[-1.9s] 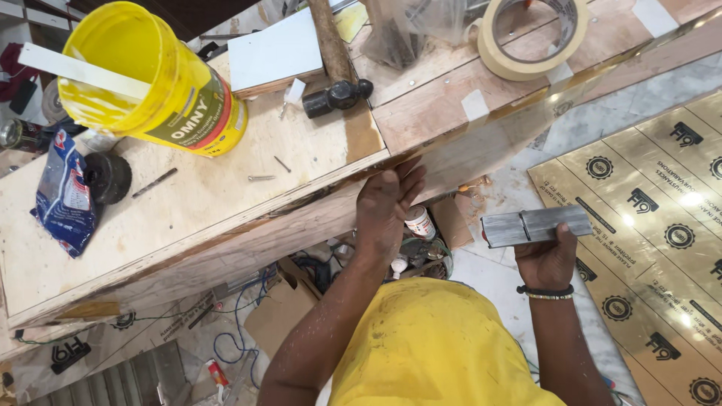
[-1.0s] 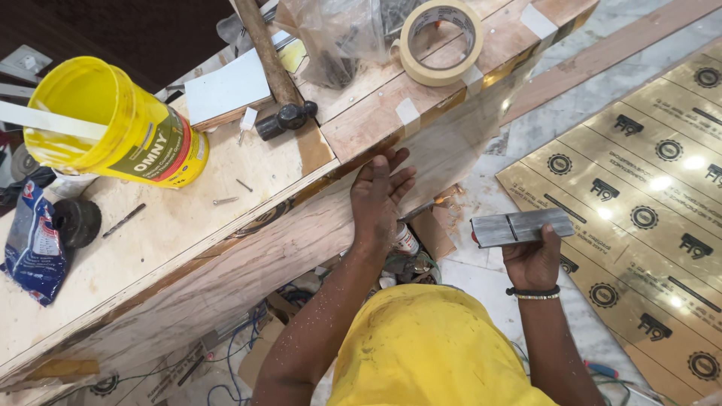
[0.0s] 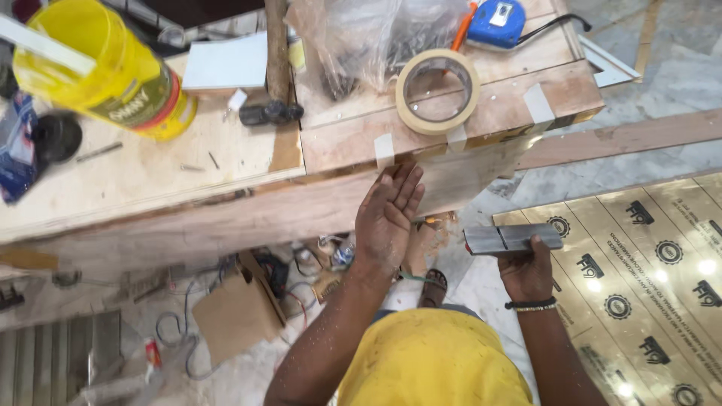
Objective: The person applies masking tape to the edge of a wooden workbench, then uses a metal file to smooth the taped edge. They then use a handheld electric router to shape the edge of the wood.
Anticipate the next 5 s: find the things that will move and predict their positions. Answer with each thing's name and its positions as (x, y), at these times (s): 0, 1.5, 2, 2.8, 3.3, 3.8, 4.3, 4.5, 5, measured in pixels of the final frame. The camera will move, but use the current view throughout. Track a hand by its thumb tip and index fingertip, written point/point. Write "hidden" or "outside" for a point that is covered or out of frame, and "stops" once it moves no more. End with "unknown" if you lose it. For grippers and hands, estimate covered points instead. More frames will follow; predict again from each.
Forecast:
metal hand plane with red handles: (512, 238) (526, 223) (530, 218) (566, 218) (487, 229) (451, 269) (369, 291) (348, 292) (313, 260)
left hand: (387, 181)/(399, 166) (479, 153)/(495, 140) (512, 152)/(533, 135) (355, 178)/(369, 166) (272, 201)/(282, 195) (199, 225)/(211, 210) (157, 199)/(177, 193) (141, 204)/(165, 189) (105, 215)/(121, 201)
right hand: (535, 235)/(526, 226) (550, 221)/(539, 213) (539, 215)/(530, 209) (592, 215)/(583, 207) (509, 222)/(495, 211) (468, 263)/(456, 253) (383, 288)/(379, 281) (360, 289)/(358, 277) (326, 253)/(321, 251)

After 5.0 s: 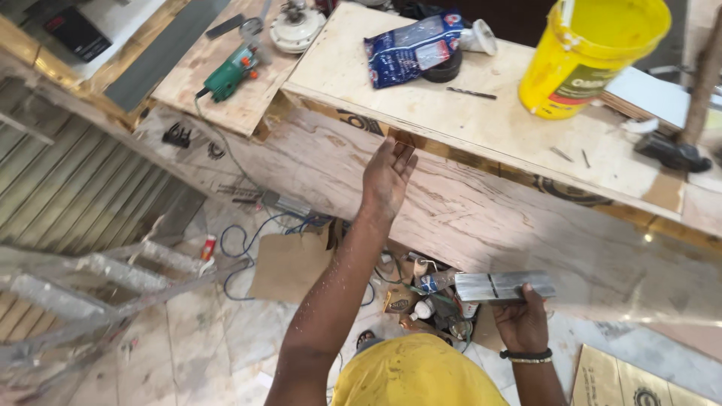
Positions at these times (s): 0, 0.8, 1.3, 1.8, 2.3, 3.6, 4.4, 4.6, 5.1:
metal hand plane with red handles: (504, 286) (458, 234) (403, 211) (404, 226) (422, 225) (431, 31) (283, 41) stops
green electric trim router: (231, 70) (231, 70) (231, 70) (231, 70) (231, 70) (254, 26) (233, 125) (251, 148) (311, 169)
left hand: (392, 144)/(400, 140) (322, 104)/(340, 102) (308, 110)/(326, 116) (296, 96)/(313, 102) (329, 181)/(337, 187) (286, 74)/(267, 50) (241, 160)/(263, 156) (250, 184)/(277, 181) (319, 194)/(342, 183)
right hand: (527, 289)/(520, 283) (498, 249)/(491, 239) (446, 229)/(443, 223) (446, 245)/(440, 242) (469, 247)/(478, 238) (471, 21)/(468, 47) (334, 133)/(328, 135) (282, 211)/(290, 196) (336, 260)/(351, 228)

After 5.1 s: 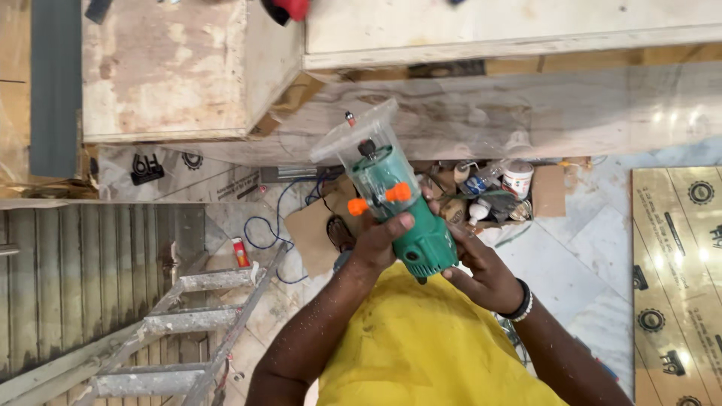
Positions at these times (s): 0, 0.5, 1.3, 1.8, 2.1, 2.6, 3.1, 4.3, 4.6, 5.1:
green electric trim router: (397, 203) (439, 213) (383, 205) (385, 200) stops
left hand: (409, 219)/(420, 184) (451, 224)/(460, 201) (398, 198)/(419, 175) (398, 190)/(419, 175) (398, 184)/(420, 170) (400, 183)/(422, 170) (402, 182)/(424, 171) (406, 189)/(423, 174) stops
right hand: (446, 273)/(444, 226) (480, 285)/(470, 228) (395, 269)/(403, 236) (401, 265)/(410, 224) (403, 259)/(409, 219) (399, 259)/(408, 214) (404, 257)/(409, 221) (399, 266)/(405, 228) (400, 266)/(405, 233) (398, 269)/(403, 241)

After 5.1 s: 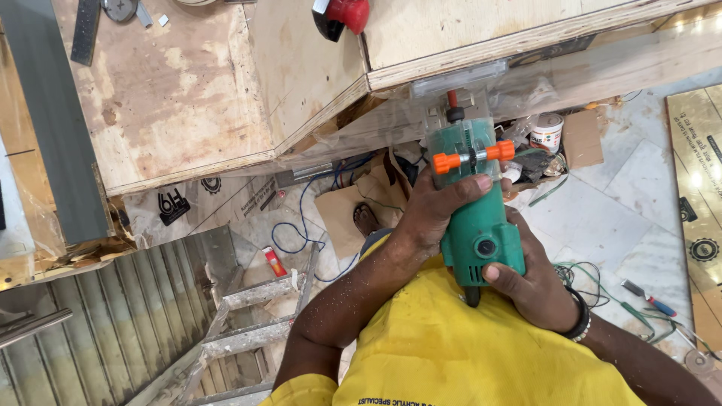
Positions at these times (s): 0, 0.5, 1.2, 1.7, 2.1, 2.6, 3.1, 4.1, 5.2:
green electric trim router: (473, 194) (474, 194) (477, 196) (477, 197) (478, 197) (475, 197) (478, 197) (500, 196) (491, 193)
left hand: (481, 182)/(493, 157) (484, 184)/(496, 157) (486, 183)/(499, 158) (486, 185)/(499, 158) (487, 184)/(497, 158) (487, 184)/(497, 159) (487, 185)/(499, 156) (519, 190)/(519, 174) (509, 185)/(511, 174)
right hand: (489, 269)/(474, 232) (490, 272)/(477, 232) (493, 272)/(482, 227) (493, 277)/(486, 224) (494, 275)/(487, 225) (491, 274)/(486, 223) (495, 273)/(488, 219) (516, 269)/(503, 215) (509, 267)/(490, 221)

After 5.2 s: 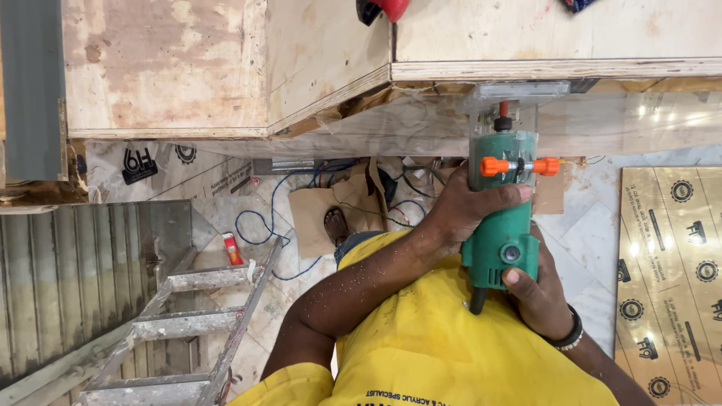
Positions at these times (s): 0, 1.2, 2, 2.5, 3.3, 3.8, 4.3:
green electric trim router: (502, 200) (521, 238) (544, 241) (594, 243) (600, 254) (628, 286) (684, 252)
left hand: (522, 194)/(524, 185) (486, 192)/(481, 151) (437, 114)/(463, 94) (517, 111)/(542, 92) (579, 102)/(614, 86) (661, 100)/(709, 93) (632, 173)/(651, 142)
right hand: (510, 272)/(493, 229) (536, 271)/(494, 243) (553, 278)/(511, 234) (599, 281)/(557, 244) (602, 290)/(565, 250) (626, 313)/(590, 272) (696, 290)/(642, 250)

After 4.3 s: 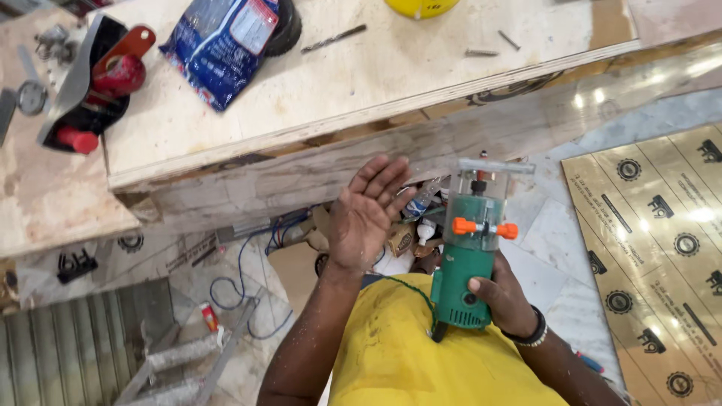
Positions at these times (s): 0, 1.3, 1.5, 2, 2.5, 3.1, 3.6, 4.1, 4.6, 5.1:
green electric trim router: (472, 248) (349, 216) (346, 218) (353, 220) (360, 225) (352, 217) (344, 215) (344, 221) stops
left hand: (348, 193)/(389, 162) (313, 173)/(367, 181) (311, 173)/(363, 181) (321, 177)/(370, 183) (329, 180)/(377, 185) (318, 169)/(369, 179) (310, 164)/(364, 177) (308, 167)/(360, 178) stops
right hand: (473, 282)/(452, 253) (350, 243)/(346, 221) (347, 244)/(343, 223) (354, 246)/(348, 233) (363, 252)/(362, 232) (355, 242)/(351, 218) (347, 237)/(339, 224) (346, 243)/(340, 231) stops

